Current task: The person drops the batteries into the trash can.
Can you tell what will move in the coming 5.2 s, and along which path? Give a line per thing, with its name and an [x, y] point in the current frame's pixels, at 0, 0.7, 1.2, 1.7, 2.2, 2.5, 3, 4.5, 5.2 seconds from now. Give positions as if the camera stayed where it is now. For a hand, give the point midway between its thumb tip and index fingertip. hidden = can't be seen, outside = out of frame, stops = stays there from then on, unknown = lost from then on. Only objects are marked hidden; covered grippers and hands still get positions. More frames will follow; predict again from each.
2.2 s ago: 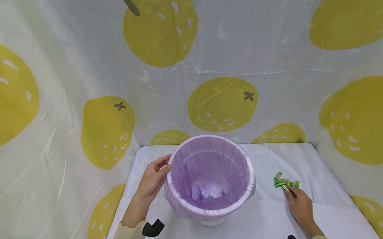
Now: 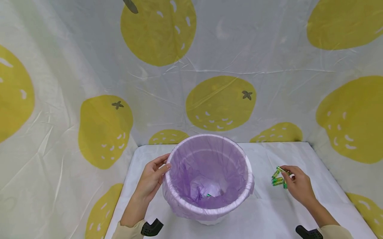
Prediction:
green and yellow battery: [283, 171] [278, 164] [272, 161] [265, 155] [246, 145] [231, 142] [215, 169] [204, 188] [204, 188]
right hand: [287, 171] [283, 166] [277, 163] [269, 156] [250, 148] [234, 145] [224, 141] [262, 151] [276, 158]

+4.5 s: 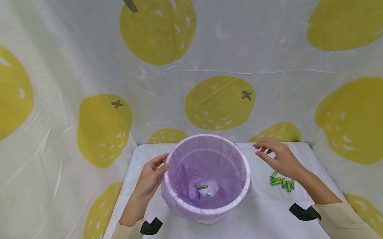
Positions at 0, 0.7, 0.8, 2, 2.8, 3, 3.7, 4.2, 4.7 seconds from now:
green and yellow battery: [293, 185] [293, 185] [293, 185] [293, 185] [293, 185] [291, 184] [296, 183] [292, 176] [281, 164]
right hand: [260, 152] [274, 159] [276, 160] [293, 182] [299, 190] [299, 188] [306, 186] [302, 177] [290, 164]

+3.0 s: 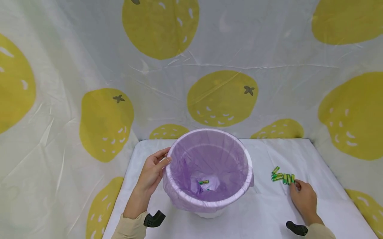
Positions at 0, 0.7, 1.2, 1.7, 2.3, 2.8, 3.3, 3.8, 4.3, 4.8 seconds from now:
green and yellow battery: [293, 179] [298, 178] [294, 172] [283, 159] [277, 150] [264, 142] [251, 136] [236, 136] [223, 136] [207, 188]
right hand: [301, 184] [308, 182] [303, 173] [292, 160] [286, 151] [273, 143] [259, 137] [243, 137] [230, 137] [230, 132]

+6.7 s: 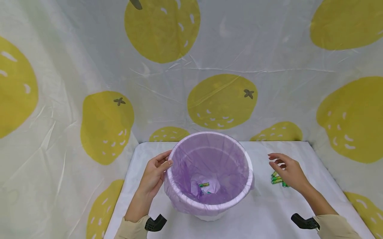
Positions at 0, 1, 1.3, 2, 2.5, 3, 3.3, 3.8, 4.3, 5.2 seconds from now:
green and yellow battery: [287, 184] [287, 184] [287, 184] [290, 182] [290, 183] [288, 175] [283, 167] [275, 157] [266, 147] [245, 136]
right hand: [274, 160] [296, 180] [293, 185] [296, 185] [298, 186] [296, 177] [291, 169] [282, 159] [272, 149] [250, 139]

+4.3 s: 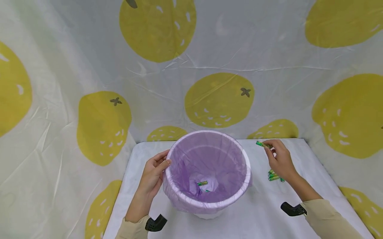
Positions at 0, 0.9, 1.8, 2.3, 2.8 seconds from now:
green and yellow battery: [263, 145] [243, 135] [212, 148] [206, 188] [206, 188]
right hand: [269, 147] [248, 137] [220, 141] [227, 139] [241, 137]

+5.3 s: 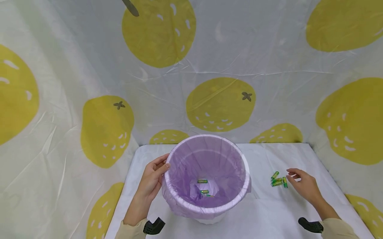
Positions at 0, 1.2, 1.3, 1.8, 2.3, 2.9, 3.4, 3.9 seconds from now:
green and yellow battery: [285, 182] [289, 180] [289, 180] [288, 175] [284, 169] [279, 160] [267, 151] [248, 139]
right hand: [292, 175] [297, 184] [297, 182] [295, 177] [291, 171] [286, 162] [274, 153] [255, 141]

